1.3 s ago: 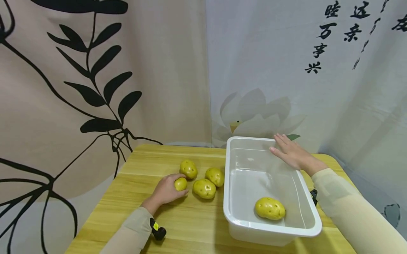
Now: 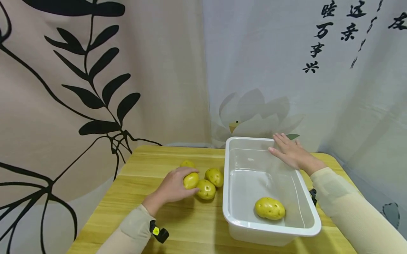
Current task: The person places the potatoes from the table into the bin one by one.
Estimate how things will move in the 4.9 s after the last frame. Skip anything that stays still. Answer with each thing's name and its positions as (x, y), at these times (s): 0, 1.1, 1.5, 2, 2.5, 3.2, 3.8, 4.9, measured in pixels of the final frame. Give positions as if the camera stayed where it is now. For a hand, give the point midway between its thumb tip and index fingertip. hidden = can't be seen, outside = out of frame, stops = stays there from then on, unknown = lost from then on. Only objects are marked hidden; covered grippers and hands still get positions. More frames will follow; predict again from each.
yellow potato: (191, 181) (204, 178) (214, 177) (228, 175) (243, 177) (262, 179) (280, 185) (286, 190)
left hand: (196, 180) (209, 181) (217, 179) (229, 178) (245, 182) (259, 187) (269, 194) (280, 202)

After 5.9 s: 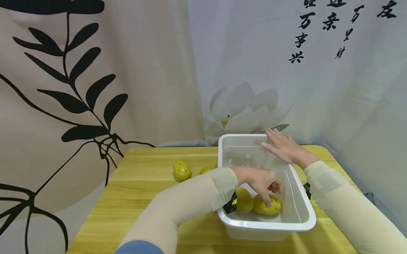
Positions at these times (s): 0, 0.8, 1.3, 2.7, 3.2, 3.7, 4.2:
left hand: (271, 200) (271, 198) (273, 202) (278, 198) (275, 200) (268, 199) (246, 179)

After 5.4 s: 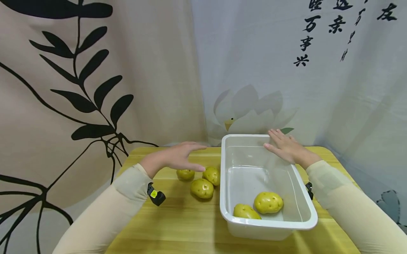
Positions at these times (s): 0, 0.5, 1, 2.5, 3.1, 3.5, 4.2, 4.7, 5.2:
yellow potato: (185, 173) (185, 173) (185, 173) (191, 170) (192, 169) (193, 167) (193, 166) (193, 165) (194, 162)
left hand: (202, 157) (195, 160) (189, 165) (191, 172) (193, 170) (193, 169) (193, 168) (194, 166) (194, 164)

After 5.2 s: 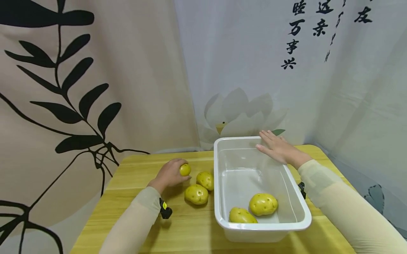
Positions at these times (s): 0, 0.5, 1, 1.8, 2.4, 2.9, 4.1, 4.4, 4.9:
yellow potato: (184, 169) (186, 168) (187, 167) (193, 167) (200, 167) (209, 165) (241, 171) (248, 174) (258, 179)
left hand: (186, 170) (188, 168) (189, 168) (197, 169) (205, 169) (213, 167) (243, 175) (250, 178) (259, 183)

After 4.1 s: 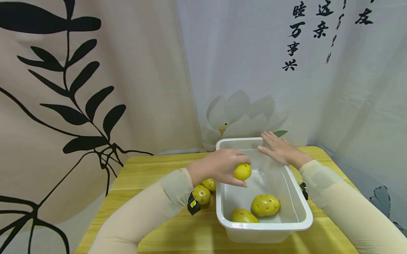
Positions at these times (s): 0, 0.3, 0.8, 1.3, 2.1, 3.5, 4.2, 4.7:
yellow potato: (242, 171) (250, 174) (260, 179) (261, 183) (278, 189) (274, 198) (267, 217) (267, 217)
left hand: (244, 175) (251, 178) (260, 183) (261, 188) (278, 195) (272, 205) (272, 203) unknown

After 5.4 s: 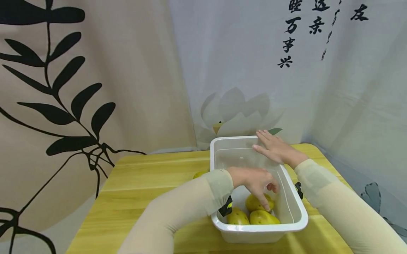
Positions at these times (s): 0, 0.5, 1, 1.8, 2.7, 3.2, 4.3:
left hand: (268, 201) (266, 202) (267, 195) (248, 179) (211, 161) (198, 166) (196, 194)

